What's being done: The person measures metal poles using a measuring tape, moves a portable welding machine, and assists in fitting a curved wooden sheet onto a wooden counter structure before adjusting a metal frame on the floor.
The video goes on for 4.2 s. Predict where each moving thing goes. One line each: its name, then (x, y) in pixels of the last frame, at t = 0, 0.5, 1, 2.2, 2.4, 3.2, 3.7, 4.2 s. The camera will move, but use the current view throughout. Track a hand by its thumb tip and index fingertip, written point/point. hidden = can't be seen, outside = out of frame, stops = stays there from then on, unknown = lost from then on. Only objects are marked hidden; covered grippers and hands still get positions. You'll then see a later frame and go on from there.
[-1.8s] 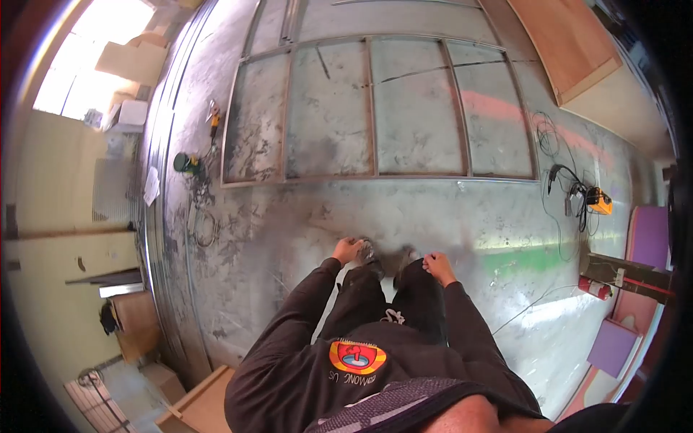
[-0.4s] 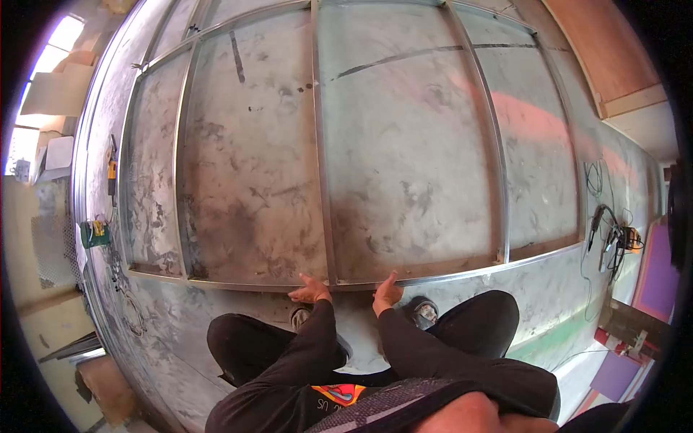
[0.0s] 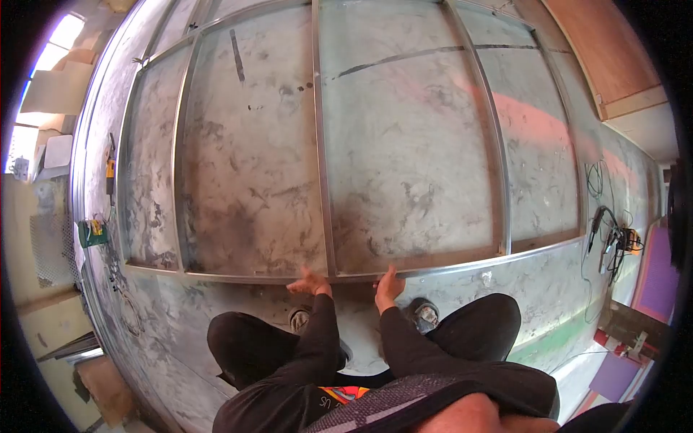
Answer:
large rectangular metal frame: (318, 106) (321, 73) (317, 63) (319, 54) (310, 9) stops
left hand: (301, 264)/(290, 283) (304, 206)/(293, 226) (296, 159)/(282, 177) (317, 150)/(286, 160) (365, 231)/(347, 229) outside outside outside
right hand: (396, 265)/(390, 273) (391, 205)/(388, 214) (376, 154)/(374, 160) (371, 132)/(375, 138) (386, 184)/(386, 200) (495, 278)/(498, 267) outside outside

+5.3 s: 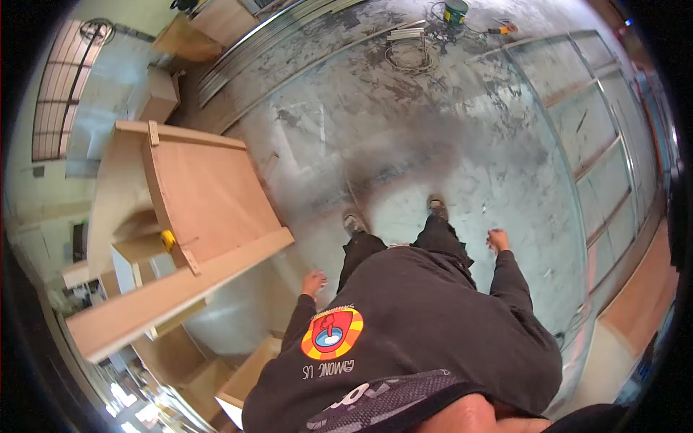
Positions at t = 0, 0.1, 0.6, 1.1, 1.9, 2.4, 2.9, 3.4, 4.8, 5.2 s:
left hand: (320, 273)/(323, 272) (310, 262)/(313, 262) (303, 153)/(305, 153) (320, 92)/(319, 96) (335, 28)/(335, 33) (323, 28)/(322, 31) (374, 16)/(375, 19) (478, 2)/(479, 5) (615, 51)/(616, 53) (604, 46)/(602, 46)
right hand: (486, 230)/(486, 232) (471, 229)/(470, 230) (432, 244)/(433, 246) (473, 93)/(476, 97) (458, 139)/(456, 144) (480, 82)/(479, 87) (480, 80)/(480, 86) (529, 99)/(526, 102) (607, 100)/(605, 100) (653, 130)/(651, 130)

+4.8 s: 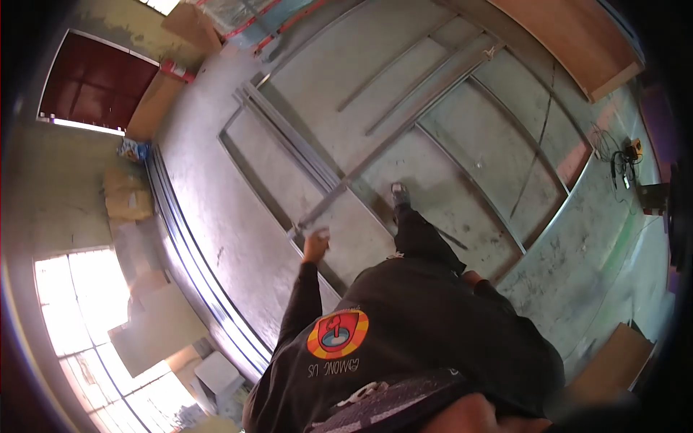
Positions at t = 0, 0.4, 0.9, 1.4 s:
left hand: (329, 240)/(328, 231) (311, 231)/(311, 230) (298, 69)/(301, 67) (374, 7)/(377, 10)
right hand: (460, 279)/(462, 281) (451, 104)/(450, 107) (419, 130)/(420, 132) (417, 70)/(419, 73)

